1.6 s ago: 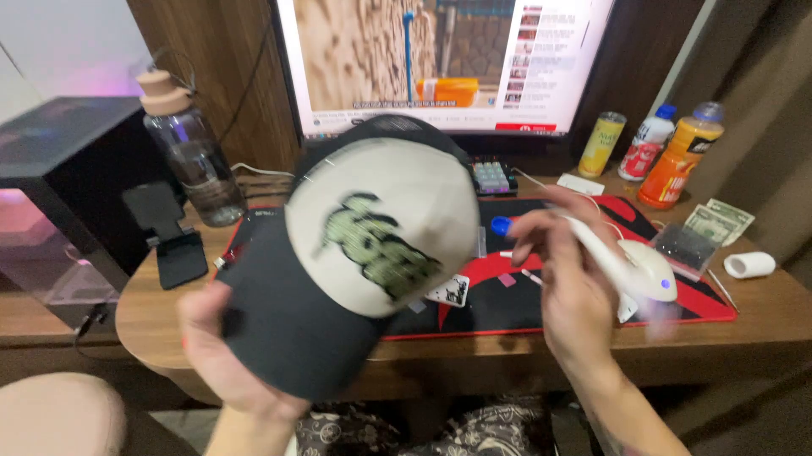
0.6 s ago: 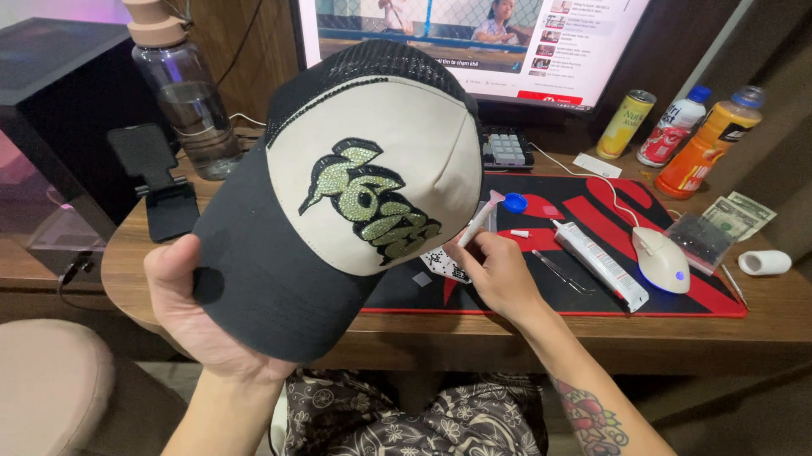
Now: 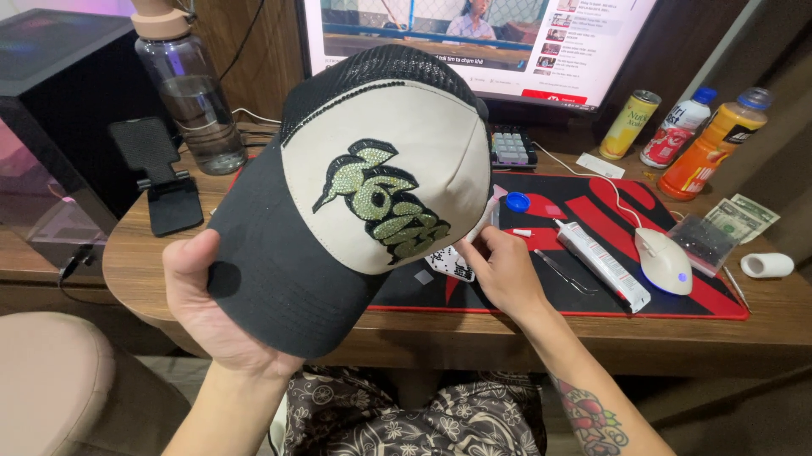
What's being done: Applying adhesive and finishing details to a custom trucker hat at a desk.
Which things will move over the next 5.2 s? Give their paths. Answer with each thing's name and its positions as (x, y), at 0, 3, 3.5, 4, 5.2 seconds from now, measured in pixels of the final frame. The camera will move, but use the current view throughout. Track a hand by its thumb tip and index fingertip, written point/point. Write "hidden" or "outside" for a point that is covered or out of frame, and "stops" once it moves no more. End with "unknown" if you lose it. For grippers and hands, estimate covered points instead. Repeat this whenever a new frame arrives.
right hand: (458, 241)/(479, 262) (711, 276)/(691, 276) (709, 270)/(694, 273) (775, 255)/(725, 256) (685, 201)/(680, 199)

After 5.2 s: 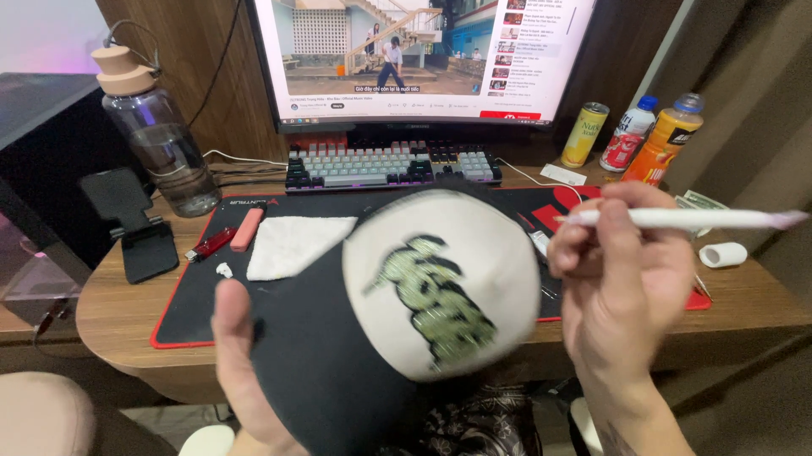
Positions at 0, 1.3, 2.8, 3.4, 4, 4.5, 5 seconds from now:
left hand: (219, 279)/(296, 233) (140, 254)/(235, 206) (317, 343)/(362, 310) (318, 355)/(370, 311) (330, 358)/(341, 336) (369, 321)/(408, 308) (364, 333)/(381, 307)
right hand: (606, 204)/(604, 203) (441, 262)/(446, 268) (593, 231)/(587, 247) (579, 231)/(576, 245) (582, 251)/(570, 264) (546, 296)/(546, 307) (526, 315)/(522, 326)

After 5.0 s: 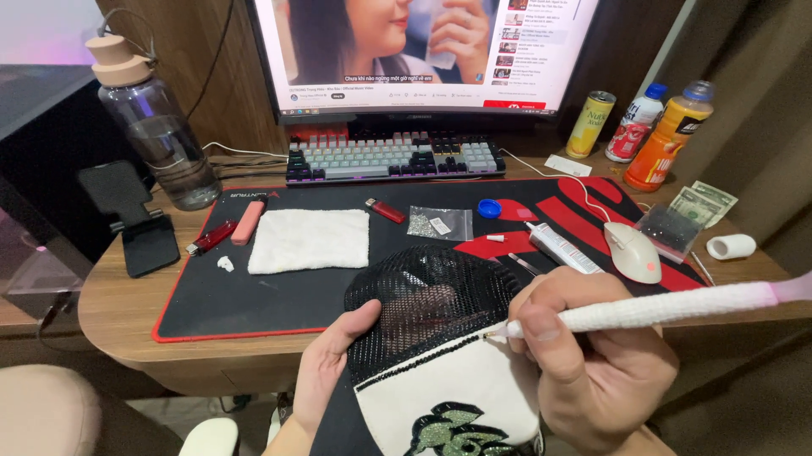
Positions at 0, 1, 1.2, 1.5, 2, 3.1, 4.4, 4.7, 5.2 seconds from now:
left hand: (367, 325)/(384, 298) (368, 341)/(378, 300) (368, 339)/(377, 301) (368, 345)/(377, 302) (369, 341)/(377, 302) (373, 338)/(378, 294) (226, 276)/(218, 232) (226, 262)/(222, 231) (230, 261)/(240, 232)
right hand: (537, 306)/(532, 318) (525, 317)/(526, 327) (524, 316)/(524, 326) (523, 317)/(524, 330) (523, 317)/(524, 329) (570, 273)/(555, 293) (462, 232)/(462, 240) (451, 244)/(455, 253) (447, 252)/(452, 259)

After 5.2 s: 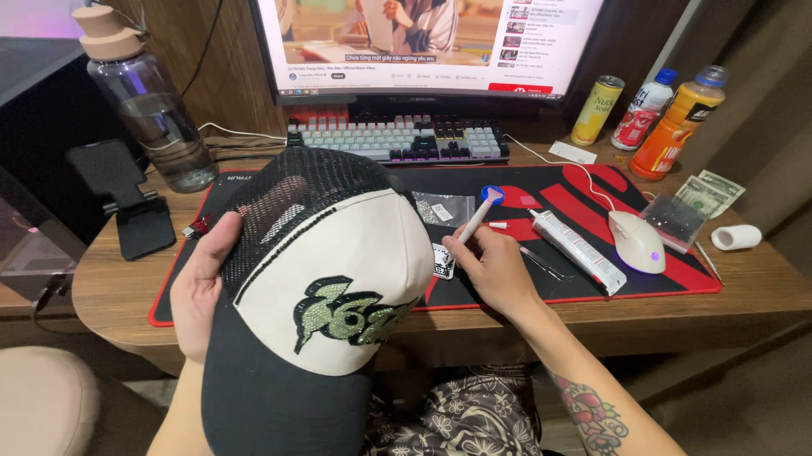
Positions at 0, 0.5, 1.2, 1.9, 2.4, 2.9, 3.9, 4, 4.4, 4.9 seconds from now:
left hand: (225, 248)/(235, 219) (231, 248)/(241, 222) (247, 274)/(255, 225) (350, 323)/(359, 282) (351, 326)/(360, 282) (349, 322)/(360, 283) (346, 309)/(363, 278) (345, 299)/(364, 276) (292, 304)/(310, 251) (182, 237)/(199, 210)
right hand: (448, 241)/(453, 248) (449, 241)/(455, 250) (477, 216)/(476, 225) (548, 269)/(539, 289) (535, 275)/(531, 292) (534, 275)/(529, 293) (541, 272)/(527, 291) (555, 264)/(543, 285) (563, 190)/(559, 203) (449, 235)/(454, 245)

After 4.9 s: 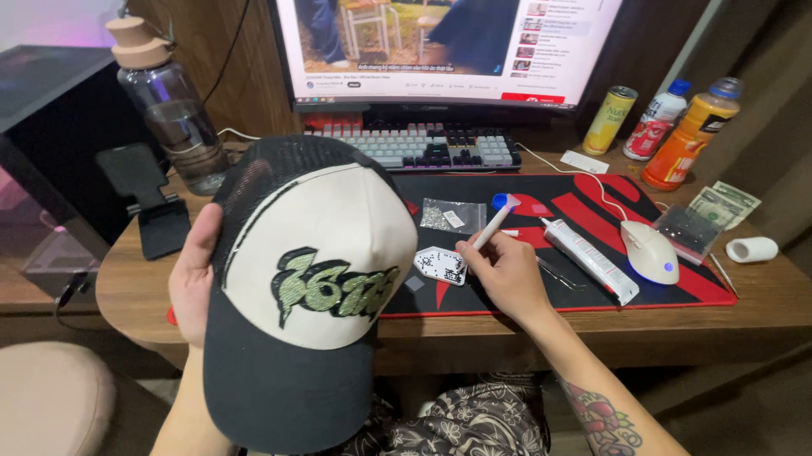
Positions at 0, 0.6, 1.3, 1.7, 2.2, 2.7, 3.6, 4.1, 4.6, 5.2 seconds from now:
left hand: (204, 240)/(220, 213) (252, 245)/(249, 214) (260, 250)/(255, 216) (258, 248)/(255, 215) (249, 243)/(262, 217) (260, 246)/(266, 219) (266, 235)/(277, 220) (277, 247)/(276, 222) (321, 253)/(363, 224) (339, 305)/(343, 263)
right hand: (462, 243)/(467, 252) (460, 245)/(465, 253) (455, 244)/(458, 252) (444, 244)/(447, 249) (446, 247)/(450, 251) (448, 245)/(452, 251) (458, 226)/(458, 235) (475, 217)/(471, 228) (530, 230)/(518, 226) (527, 284)/(520, 274)

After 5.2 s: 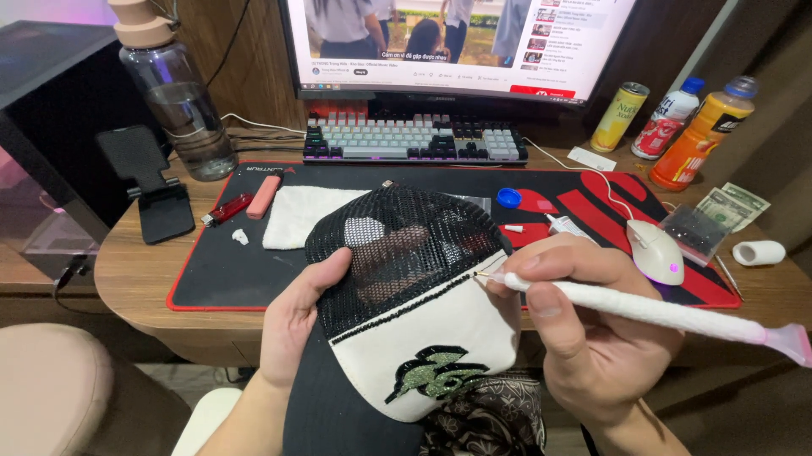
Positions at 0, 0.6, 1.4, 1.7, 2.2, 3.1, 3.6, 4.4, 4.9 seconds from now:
left hand: (344, 298)/(349, 255) (342, 297)/(351, 255) (343, 297)/(351, 257) (339, 288)/(356, 255) (340, 293)/(353, 256) (334, 276)/(338, 235) (324, 255)/(337, 222) (242, 216)/(256, 187) (102, 185)/(145, 152)
right hand: (543, 283)/(535, 272) (537, 286)/(530, 274) (538, 278)/(528, 273) (536, 278)/(524, 272) (536, 278)/(523, 273) (571, 237)/(549, 232) (539, 214)/(522, 193) (543, 193)/(523, 189) (406, 254)/(400, 244)

